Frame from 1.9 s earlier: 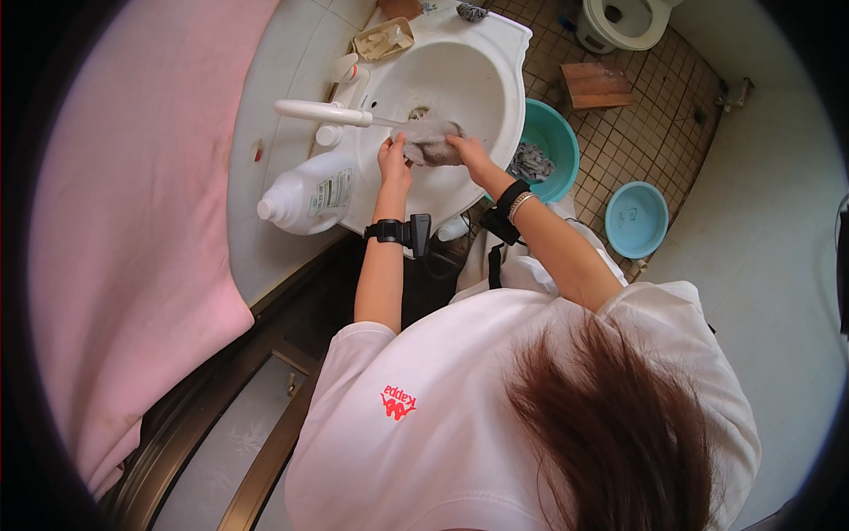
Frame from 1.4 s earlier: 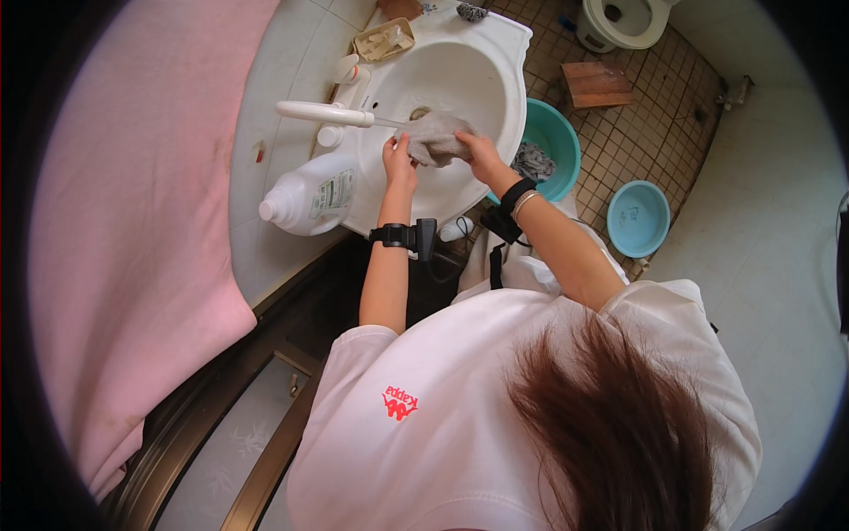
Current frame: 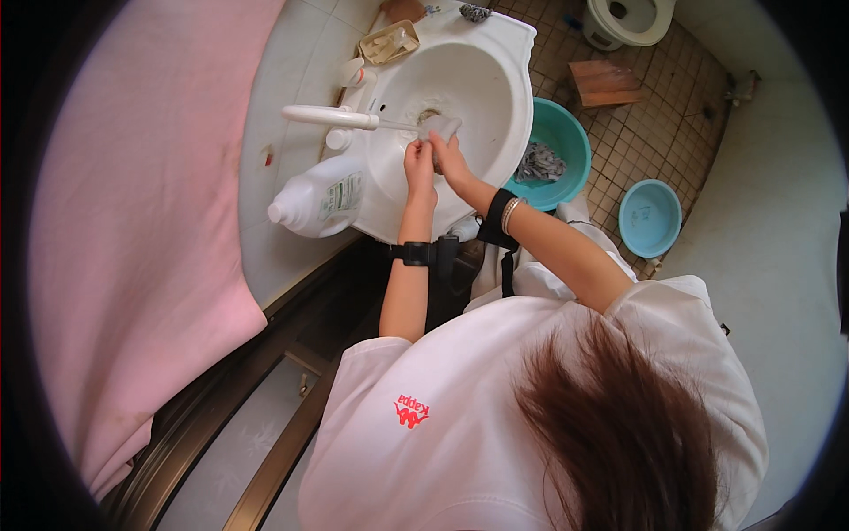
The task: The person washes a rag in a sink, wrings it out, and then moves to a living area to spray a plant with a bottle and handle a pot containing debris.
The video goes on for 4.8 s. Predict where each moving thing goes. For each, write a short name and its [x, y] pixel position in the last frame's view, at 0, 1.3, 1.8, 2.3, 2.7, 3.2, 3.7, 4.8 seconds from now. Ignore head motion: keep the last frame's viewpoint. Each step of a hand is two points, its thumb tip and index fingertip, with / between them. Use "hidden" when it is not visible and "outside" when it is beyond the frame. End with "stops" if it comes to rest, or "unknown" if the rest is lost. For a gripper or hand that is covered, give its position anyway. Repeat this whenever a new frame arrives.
light gray rag: [438, 129] [436, 153] [441, 166] [422, 151] [426, 138] [430, 122] [436, 133] [436, 151]
left hand: [429, 143]/[430, 144] [425, 136]/[435, 145] [420, 141]/[426, 146] [407, 138]/[430, 134] [408, 134]/[424, 126] [410, 117]/[415, 119] [417, 127]/[424, 132] [419, 146]/[415, 138]
right hand: [430, 134]/[437, 134] [431, 138]/[441, 150] [437, 140]/[436, 154] [423, 149]/[433, 147] [415, 150]/[438, 118] [418, 125]/[437, 113] [424, 130]/[434, 135] [447, 138]/[450, 135]

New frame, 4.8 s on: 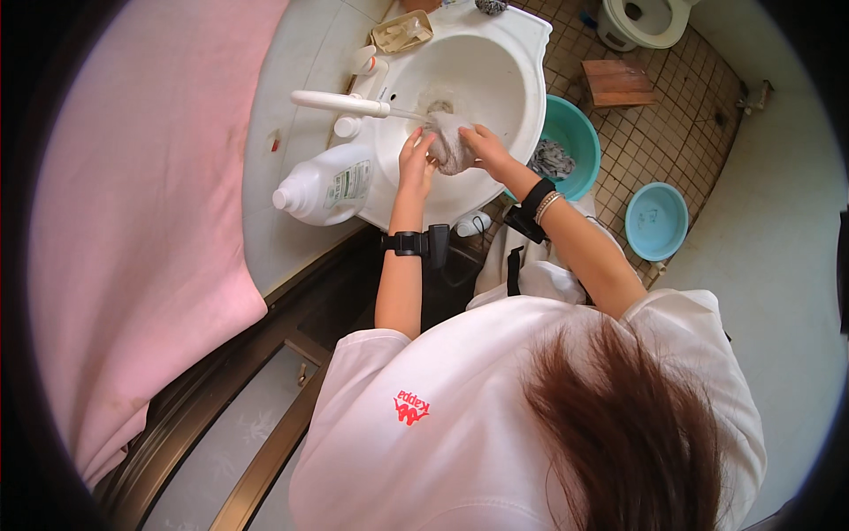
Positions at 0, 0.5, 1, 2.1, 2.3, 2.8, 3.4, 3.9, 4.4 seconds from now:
light gray rag: [448, 142] [460, 138] [448, 124] [456, 141] [454, 140] [444, 121] [447, 107] [442, 104] [439, 105]
left hand: [431, 136]/[427, 128] [409, 144]/[408, 136] [427, 129]/[432, 125] [410, 140]/[410, 136] [432, 131]/[441, 132] [419, 127]/[420, 122] [386, 97]/[369, 66] [386, 90]/[377, 59] [397, 97]/[393, 96]
right hand: [460, 129]/[463, 126] [467, 129]/[467, 124] [439, 159]/[436, 128] [449, 112]/[460, 123] [436, 117]/[449, 124] [448, 120]/[452, 105] [435, 124]/[432, 117] [440, 122]/[440, 118] [439, 121]/[440, 120]

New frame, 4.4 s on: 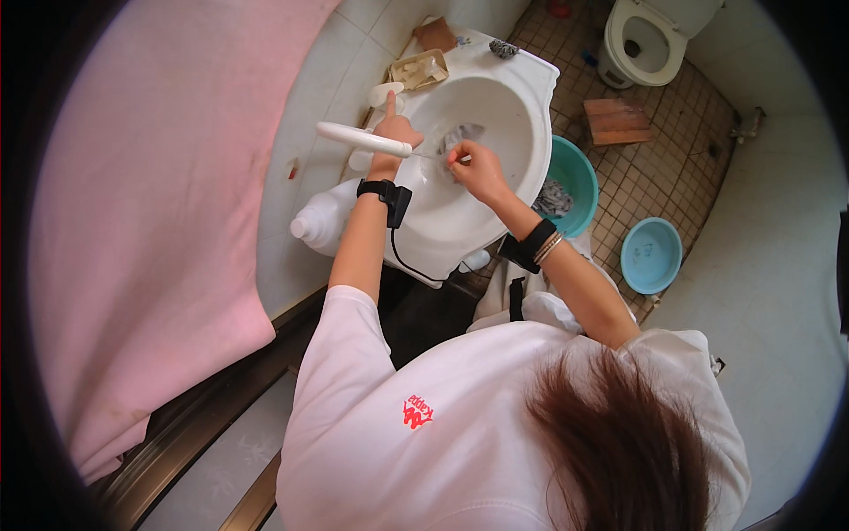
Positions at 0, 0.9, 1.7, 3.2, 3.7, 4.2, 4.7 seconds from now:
light gray rag: [455, 146] [406, 171] [440, 168] [460, 199] [459, 201] [453, 192] [453, 188]
left hand: [413, 134]/[409, 133] [463, 172]/[449, 153] [424, 173]/[410, 159] [405, 191]/[413, 182] [444, 177]/[459, 165] [446, 172]/[446, 162] [456, 166]/[449, 156]
right hand: [454, 162]/[455, 160] [420, 177]/[423, 177] [469, 195]/[483, 153] [461, 188]/[443, 193] [455, 189]/[442, 207] [458, 180]/[440, 198] [442, 197]/[440, 203]

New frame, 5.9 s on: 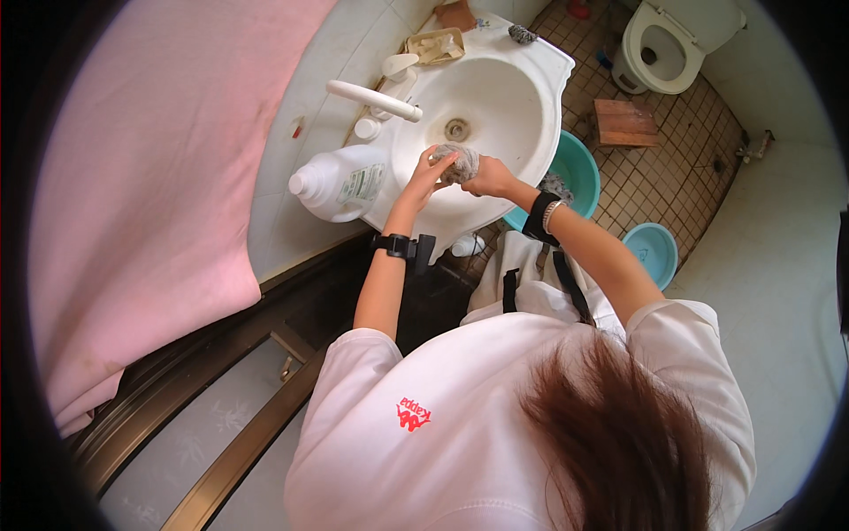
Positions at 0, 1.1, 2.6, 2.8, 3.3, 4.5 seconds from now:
light gray rag: [456, 163] [461, 170] [464, 168] [463, 169] [456, 180] [499, 203]
left hand: [453, 153]/[447, 152] [434, 186]/[428, 154] [450, 168]/[450, 165] [448, 173]/[447, 171] [458, 196]/[452, 193] [460, 268]/[426, 255]
right hand: [464, 186]/[471, 177] [465, 174]/[457, 179] [460, 181]/[464, 162] [457, 179]/[466, 164] [460, 185]/[465, 169] [512, 218]/[508, 197]

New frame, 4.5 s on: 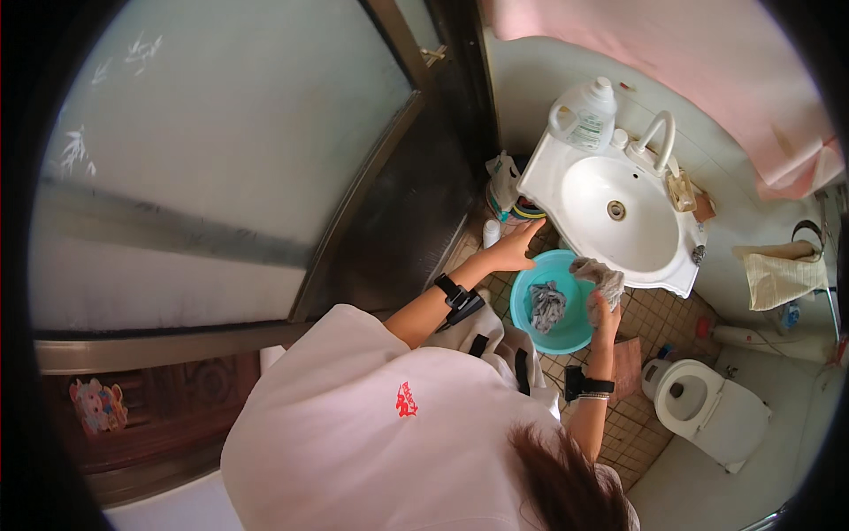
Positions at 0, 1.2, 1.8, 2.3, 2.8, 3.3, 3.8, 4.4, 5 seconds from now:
light gray rag: [601, 279] [459, 294] [442, 340] [402, 365] [344, 381] [329, 378] [322, 372] hidden hidden
left hand: [531, 258]/[542, 219] [429, 294]/[428, 280] [419, 333]/[417, 322] [397, 374]/[385, 359] [343, 389]/[333, 378] [327, 386]/[320, 379] [301, 380]/[295, 379] [205, 378]/[203, 374] [182, 357]/[180, 352]
right hand: [596, 294]/[604, 286] [463, 303]/[465, 293] [441, 353]/[449, 331] [406, 381]/[415, 354] [350, 393]/[349, 370] [329, 391]/[334, 370] [316, 380]/[325, 368] unknown

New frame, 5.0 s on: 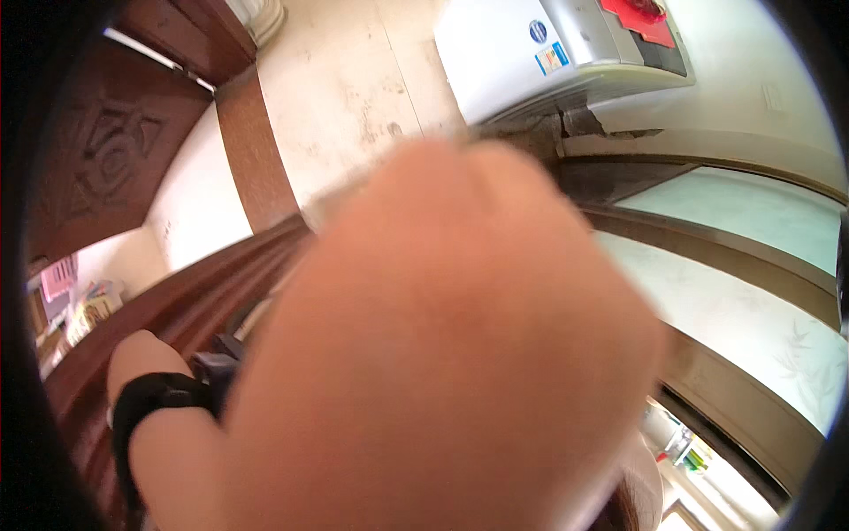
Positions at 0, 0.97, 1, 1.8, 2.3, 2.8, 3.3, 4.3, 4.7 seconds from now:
light gray rag: hidden [449, 103] [453, 96] [460, 32] outside outside outside outside outside
left hand: [457, 331]/[461, 308] [445, 106]/[426, 91] [449, 98]/[432, 83] [433, 13]/[437, 9] outside outside outside unknown

